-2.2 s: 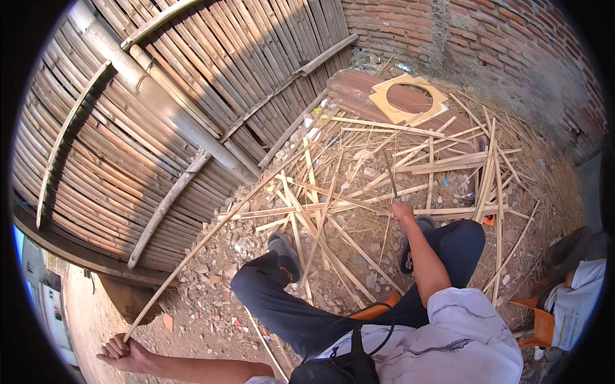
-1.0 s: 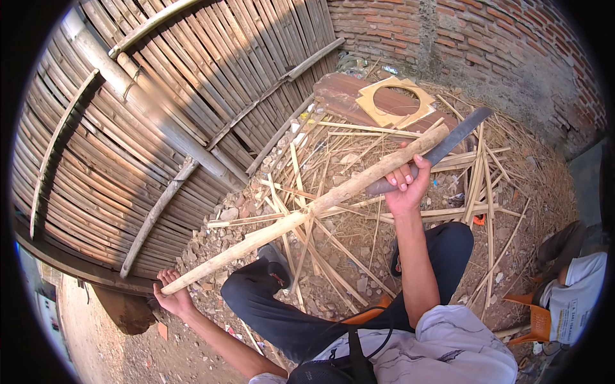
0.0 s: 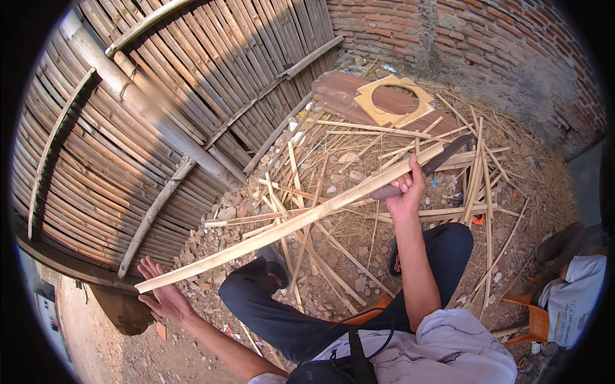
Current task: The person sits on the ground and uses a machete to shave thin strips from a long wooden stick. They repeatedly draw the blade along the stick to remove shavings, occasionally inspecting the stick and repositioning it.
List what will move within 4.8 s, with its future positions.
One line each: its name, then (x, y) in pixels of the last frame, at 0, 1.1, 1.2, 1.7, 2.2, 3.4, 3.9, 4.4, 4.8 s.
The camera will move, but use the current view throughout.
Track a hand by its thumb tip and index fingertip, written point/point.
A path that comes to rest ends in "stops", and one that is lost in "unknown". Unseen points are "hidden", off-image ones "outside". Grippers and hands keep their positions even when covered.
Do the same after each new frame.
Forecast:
long flat bamboo strip: (303, 220) (304, 215) (303, 216) (291, 220) (297, 223) (297, 226) (292, 229) stops
machete: (428, 167) (339, 240) (338, 241) (333, 225) (333, 232) (332, 238) (324, 235) (321, 230) (324, 230)
left hand: (138, 297)/(139, 264) (293, 194)/(299, 215) (294, 194)/(299, 215) (298, 201)/(298, 224) (306, 204)/(308, 225) (307, 206)/(306, 228) (301, 210)/(300, 232) (304, 214)/(302, 236) (305, 214)/(304, 235)
right hand: (416, 155)/(414, 167) (347, 251)/(346, 258) (345, 256)/(344, 263) (344, 241)/(333, 260) (340, 243)/(334, 261) (339, 249)/(338, 267) (333, 249)/(336, 265) stops

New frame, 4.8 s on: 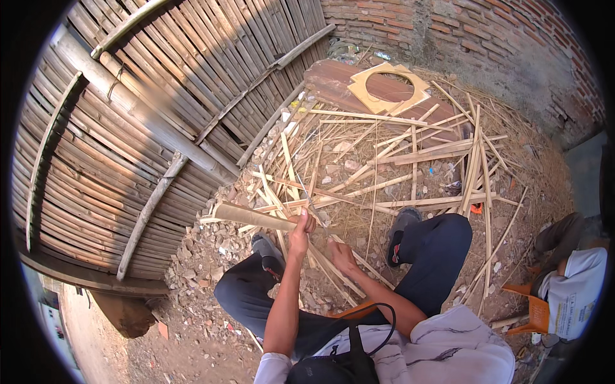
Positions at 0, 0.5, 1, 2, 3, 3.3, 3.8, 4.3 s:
long flat bamboo strip: (290, 227) (289, 225) (243, 235) (212, 262) (218, 261) (214, 270) (232, 246) (280, 229)
machete: (321, 222) (325, 226) (301, 183) (288, 175) (280, 181) (328, 166) (379, 173) (421, 133)
left hand: (301, 206)/(300, 229) (295, 207)/(296, 229) (188, 242)/(218, 257) (148, 302)/(183, 303) (151, 300)/(184, 302) (141, 314)/(172, 317) (145, 279)/(167, 290) (173, 256)/(187, 270)
right hand: (330, 239)/(332, 255) (333, 240)/(337, 254) (323, 214)/(331, 217) (316, 191)/(323, 211) (309, 208)/(316, 216) (340, 192)/(347, 199) (379, 179)/(367, 187) (399, 172)/(374, 165)

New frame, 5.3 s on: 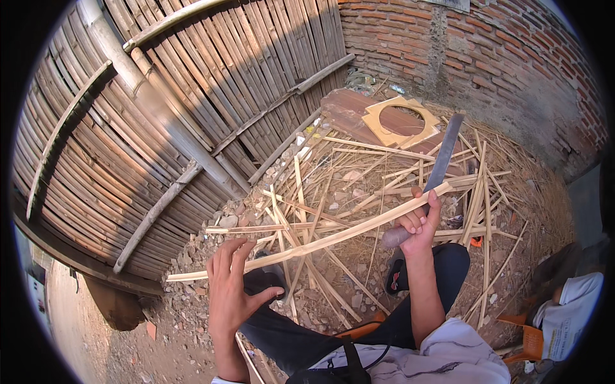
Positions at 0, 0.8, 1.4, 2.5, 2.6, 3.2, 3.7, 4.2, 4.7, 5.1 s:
long flat bamboo strip: (315, 246) (317, 209) (329, 211) (329, 212) (328, 214) (283, 264) (299, 239) (299, 240) (297, 248) (296, 247)
machete: (435, 180) (404, 143) (290, 218) (285, 220) (291, 208) (330, 249) (337, 236) (335, 234) (332, 248) (334, 254)
left hand: (279, 293)/(256, 257) (283, 292)/(282, 303) (312, 289)/(304, 292) (311, 289)/(303, 292) (307, 288)/(297, 288) (298, 261)/(294, 261) (319, 246)/(317, 244) (322, 252)/(318, 247) stops
right hand: (433, 190)/(423, 196) (417, 192)/(404, 202) (335, 252)/(356, 237) (334, 244)/(352, 227) (333, 242)/(347, 238) (339, 265)/(337, 284) (347, 250)/(341, 270) (346, 249)/(342, 270) (341, 255)/(340, 274) (338, 255)/(339, 274)

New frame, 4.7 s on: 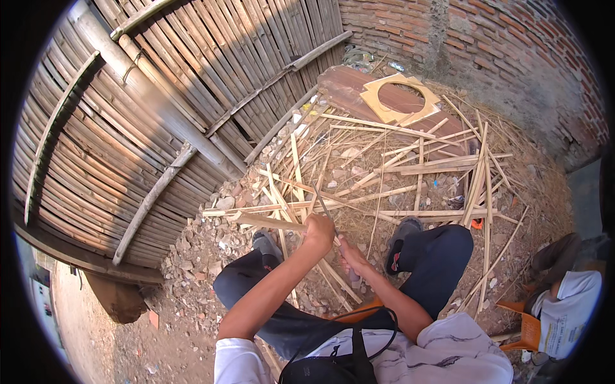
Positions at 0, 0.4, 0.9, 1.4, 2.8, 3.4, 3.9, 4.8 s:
long flat bamboo strip: (296, 228) (295, 227) (292, 233) (297, 252) (314, 235) (289, 250) (306, 221) (346, 207)
machete: (332, 227) (334, 234) (331, 235) (303, 212) (327, 154) (401, 110) (372, 144) (295, 225)
left hand: (321, 234)/(319, 229) (320, 235)/(317, 229) (315, 235)/(314, 235) (291, 265)/(279, 268) (293, 295)/(291, 301) (273, 318)/(270, 313) (300, 276)/(294, 277) (330, 279)/(324, 281)
right hand: (341, 235)/(340, 254) (338, 234)/(340, 254) (335, 239)/(337, 256) (326, 241)/(336, 240) (361, 178)/(375, 175) (406, 118)/(407, 137) (389, 175)/(390, 200) (350, 239)/(369, 224)

